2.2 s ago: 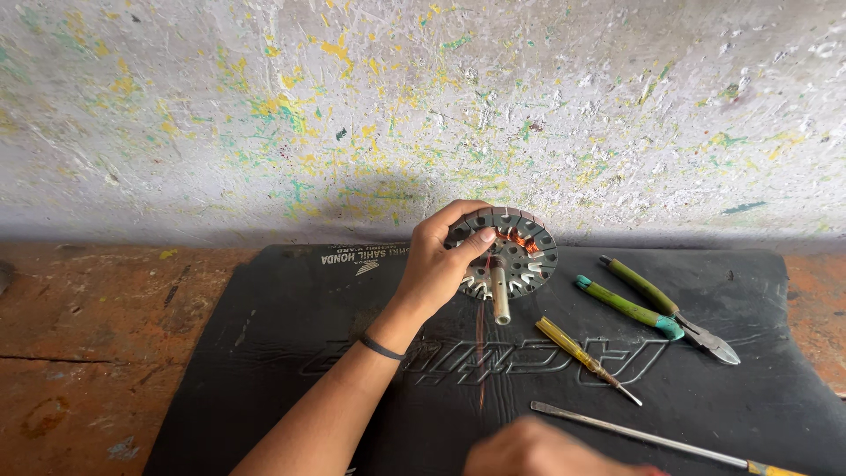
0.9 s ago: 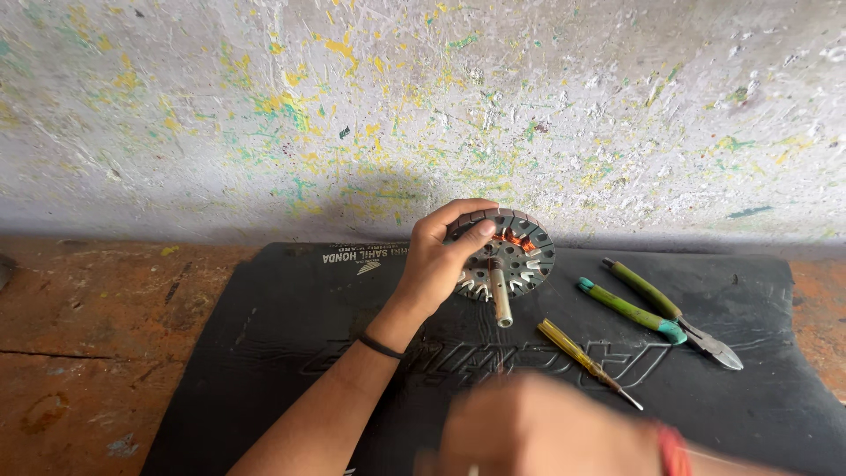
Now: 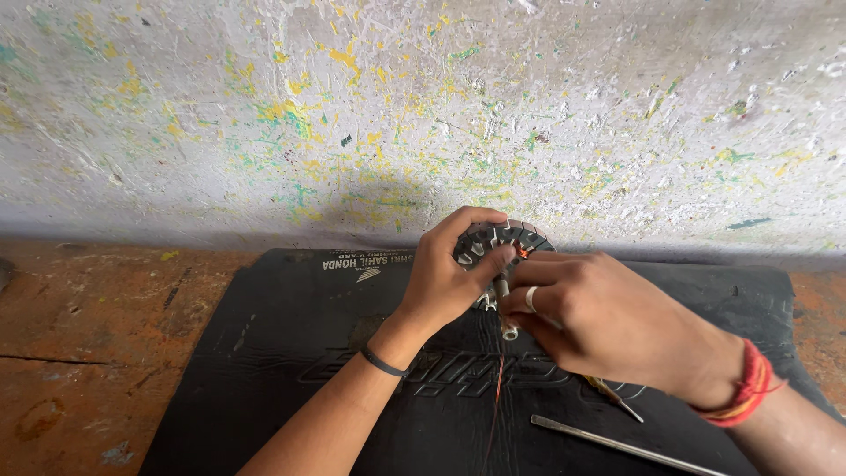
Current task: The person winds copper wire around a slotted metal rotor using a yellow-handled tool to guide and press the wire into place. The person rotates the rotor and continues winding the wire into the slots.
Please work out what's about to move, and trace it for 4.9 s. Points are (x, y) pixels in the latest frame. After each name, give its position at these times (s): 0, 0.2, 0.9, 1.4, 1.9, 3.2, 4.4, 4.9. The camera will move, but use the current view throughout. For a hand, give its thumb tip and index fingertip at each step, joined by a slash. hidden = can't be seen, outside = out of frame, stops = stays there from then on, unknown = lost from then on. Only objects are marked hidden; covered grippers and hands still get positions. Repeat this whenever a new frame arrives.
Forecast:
slotted metal rotor with shaft: (501, 262) (501, 268) (517, 275) (524, 284) (495, 268) (502, 256) (491, 263) (494, 265)
small yellow-handled screwdriver: (599, 385) (599, 385) (599, 385) (599, 385) (599, 385) hidden (582, 376) (545, 256)
copper wire: (501, 368) (520, 355) (566, 338) (558, 334) (544, 376) (511, 381) (479, 390) (479, 390)
left hand: (511, 250)/(504, 220) (512, 256)/(506, 226) (527, 274)/(523, 240) (532, 296)/(533, 274) (514, 273)/(502, 229) (494, 251)/(502, 210) (480, 242)/(491, 214) (492, 249)/(498, 221)
right hand: (527, 323)/(508, 310) (546, 279)/(530, 270) (553, 228)/(551, 218) (547, 218)/(547, 213) (521, 254)/(518, 241) (502, 297)/(502, 291) (566, 341)/(588, 335) (558, 267)/(555, 273)

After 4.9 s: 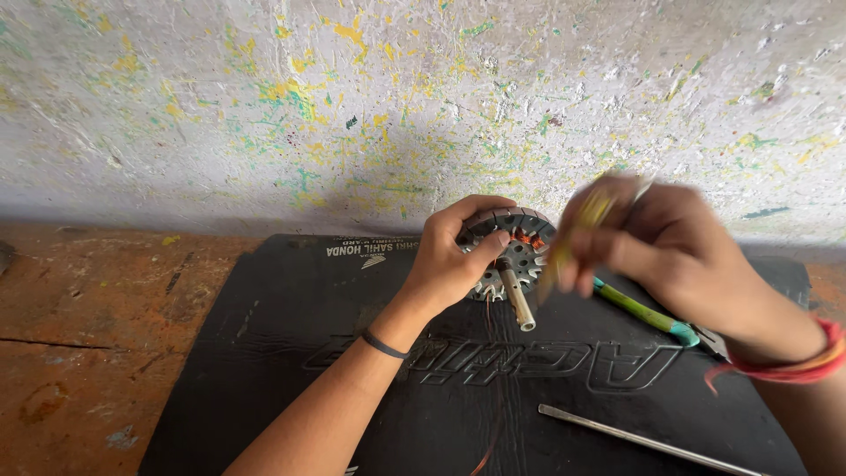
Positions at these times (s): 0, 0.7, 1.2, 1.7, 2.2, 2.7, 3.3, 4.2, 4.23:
slotted metal rotor with shaft: (506, 254) (505, 254) (517, 256) (497, 272) (502, 293) (505, 290) (519, 266) (504, 262) (504, 263)
small yellow-handled screwdriver: (571, 241) (564, 258) (647, 195) (565, 247) (572, 244) (573, 244) (617, 264) hidden hidden
copper wire: (500, 383) (500, 383) (500, 383) (480, 387) (494, 390) (493, 389) (527, 415) (529, 355) (532, 360)
left hand: (505, 237)/(511, 209) (511, 238)/(518, 209) (512, 240)/(521, 213) (483, 243)/(498, 223) (490, 284)/(499, 258) (493, 283)/(501, 252) (512, 238)/(513, 218) (525, 238)/(519, 221) (525, 238)/(518, 220)
right hand: (578, 256)/(573, 262) (545, 266)/(553, 239) (614, 194)/(626, 185) (551, 239)/(557, 235) (554, 243)/(564, 231) (551, 240)/(564, 232) (602, 269)/(622, 269) (526, 290)/(528, 275) (523, 291)/(533, 279)

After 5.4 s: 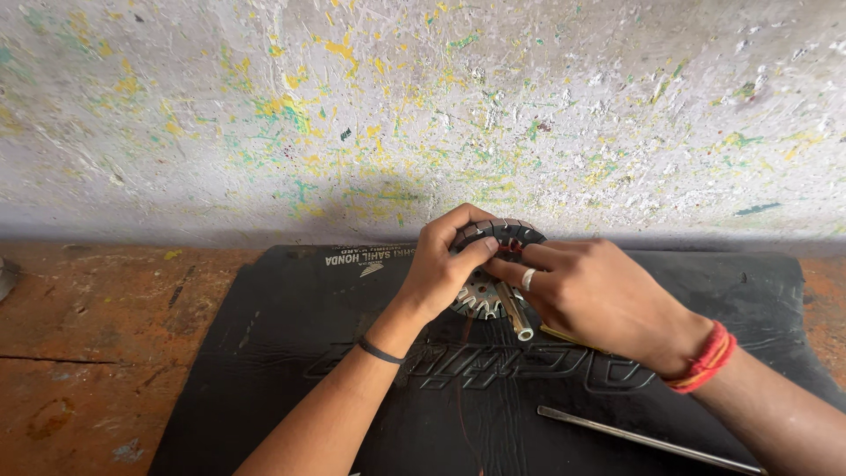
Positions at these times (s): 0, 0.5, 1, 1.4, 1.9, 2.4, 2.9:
slotted metal rotor with shaft: (497, 270) (501, 271) (517, 271) (532, 278) (508, 270) stops
copper wire: hidden (555, 394) (595, 329) (587, 325) (524, 394) (543, 380) (549, 382)
left hand: (493, 242)/(496, 235) (507, 256)/(499, 234) (529, 273)/(525, 248) (529, 288)/(540, 256) (509, 268)/(508, 236) (511, 270)/(515, 233) (497, 263)/(500, 234)
right hand: (531, 295)/(496, 265) (547, 280)/(535, 271) (554, 225)/(550, 213) (541, 226)/(541, 221) (535, 244)/(531, 240) (529, 254)/(529, 243) (526, 270)/(523, 257)

